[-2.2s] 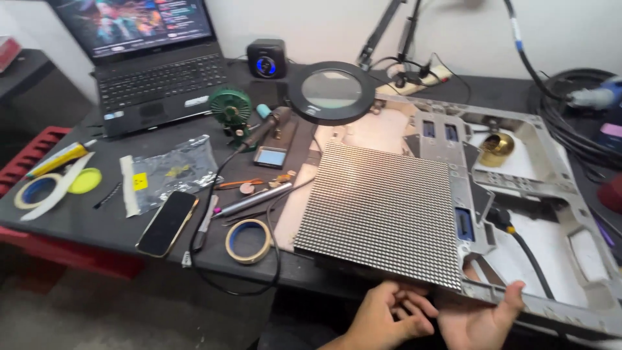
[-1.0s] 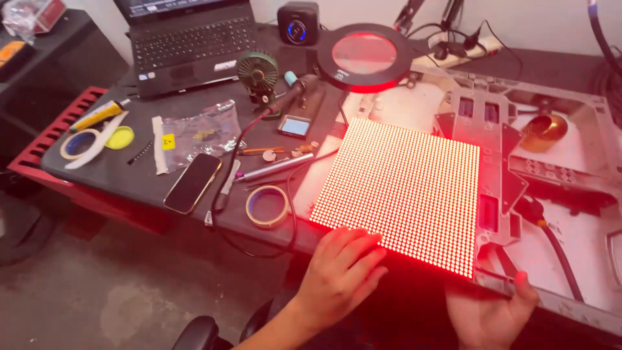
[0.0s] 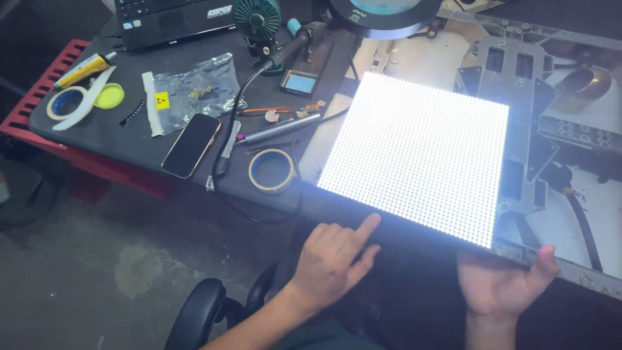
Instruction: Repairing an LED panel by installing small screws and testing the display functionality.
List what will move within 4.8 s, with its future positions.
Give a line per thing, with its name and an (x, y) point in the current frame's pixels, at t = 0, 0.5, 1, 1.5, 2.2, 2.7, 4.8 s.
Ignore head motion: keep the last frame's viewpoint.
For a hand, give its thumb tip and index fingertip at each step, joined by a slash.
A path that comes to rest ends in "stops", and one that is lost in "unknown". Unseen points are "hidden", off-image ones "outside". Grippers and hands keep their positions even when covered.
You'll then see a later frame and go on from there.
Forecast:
left hand: (375, 245)/(376, 219) (389, 243)/(391, 211) (389, 246)/(391, 212) (381, 242)/(379, 208) (370, 237)/(365, 204) (363, 228)/(356, 210) (309, 212)/(301, 198)
right hand: (549, 246)/(524, 197) (554, 244)/(525, 199) (556, 246)/(529, 200) (552, 244)/(525, 196) (547, 242)/(522, 190) (540, 237)/(515, 195) (535, 338)/(531, 319)

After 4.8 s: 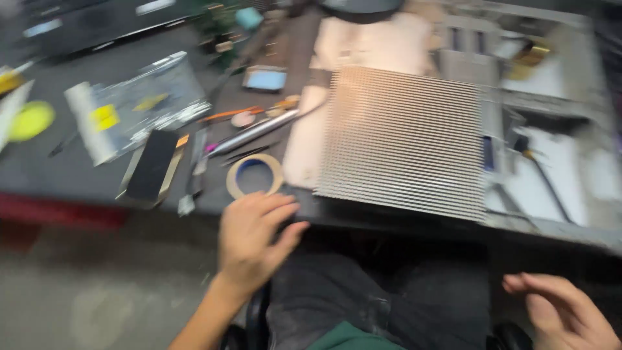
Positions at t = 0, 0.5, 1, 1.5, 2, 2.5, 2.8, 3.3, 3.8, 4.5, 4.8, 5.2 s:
small black screws: hidden (570, 141) (562, 146) (592, 149) (562, 152) (451, 198) (361, 243) (322, 265) (321, 233) (328, 236) (341, 241) (360, 257)
right hand: (531, 297)/(523, 280) (599, 155)/(593, 145) (567, 155)/(567, 154) (592, 154)/(595, 158) (555, 156)/(559, 158) (451, 203)/(446, 201) (364, 241)/(363, 236) (322, 263)/(325, 265) (321, 231)/(327, 233) (328, 231)/(336, 234) (342, 235)/(350, 237) (359, 257)/(367, 254)

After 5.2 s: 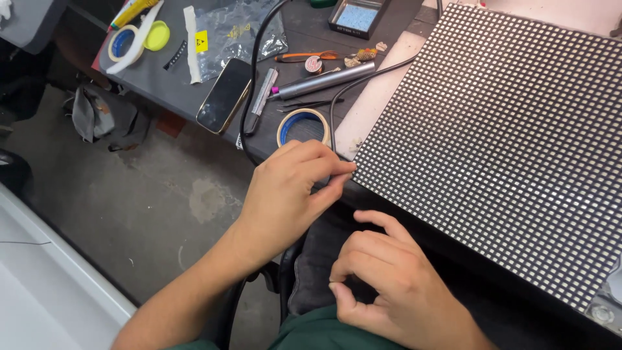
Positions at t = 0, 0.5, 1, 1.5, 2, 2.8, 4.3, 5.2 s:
small black screws: (330, 283) (333, 247) (338, 223) (332, 238) (329, 241) (341, 217) stops
left hand: (346, 175)/(348, 170) (334, 180)/(348, 164) (335, 224)/(338, 216) (322, 238)/(331, 234) (323, 237)/(317, 241) (360, 141)/(363, 143) (330, 148)/(362, 139) (327, 175)/(338, 173)
right hand: (334, 281)/(340, 285) (333, 246)/(338, 254) (342, 225)/(344, 227) (335, 238)/(331, 237) (332, 241)/(334, 249) (343, 217)/(341, 220) stops

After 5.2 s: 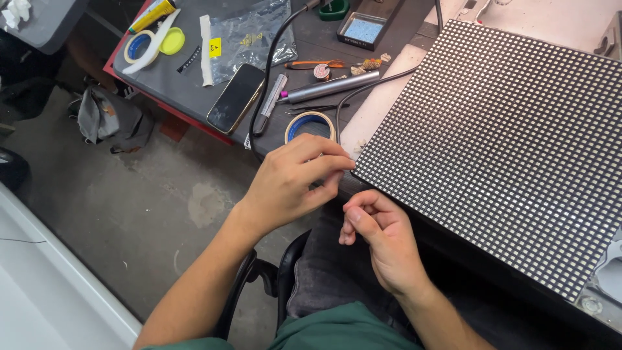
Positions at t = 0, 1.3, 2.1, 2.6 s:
left hand: (337, 168)/(349, 165) (366, 177)/(363, 180) (383, 181)/(381, 183) (384, 191)/(378, 195)
right hand: (351, 209)/(346, 212) (402, 201)/(353, 211) (407, 197)/(366, 228) (411, 200)/(370, 230)

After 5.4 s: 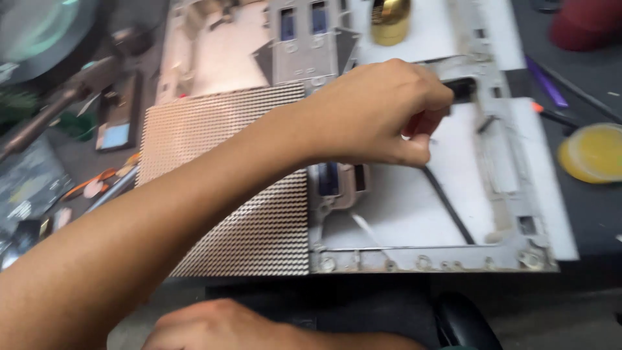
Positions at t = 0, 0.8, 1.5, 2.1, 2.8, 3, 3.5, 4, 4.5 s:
left hand: (410, 144)/(408, 136) (175, 245)/(168, 251) (176, 237)/(171, 241) (158, 230)/(163, 254) (148, 244)/(158, 251) (153, 248)/(162, 253) (160, 237)/(158, 243) (141, 230)/(135, 236) (140, 238)/(142, 243)

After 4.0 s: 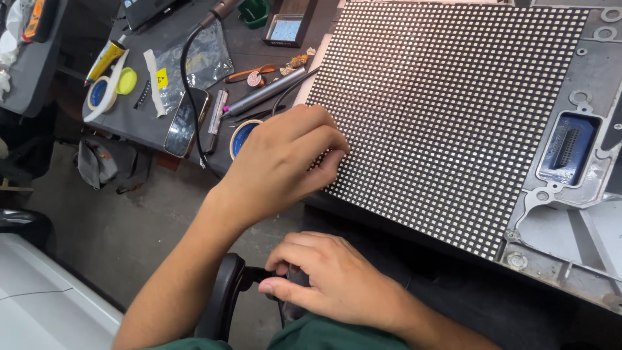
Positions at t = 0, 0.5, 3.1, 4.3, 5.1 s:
small black screw: hidden hidden outside (383, 251) (348, 192)
left hand: (338, 146)/(337, 150) (331, 153)/(335, 159) outside (378, 252)/(378, 239) (339, 193)/(347, 169)
right hand: (262, 287)/(273, 276) (258, 287)/(270, 276) (331, 253)/(313, 230) (495, 190)/(347, 152) (466, 202)/(345, 183)

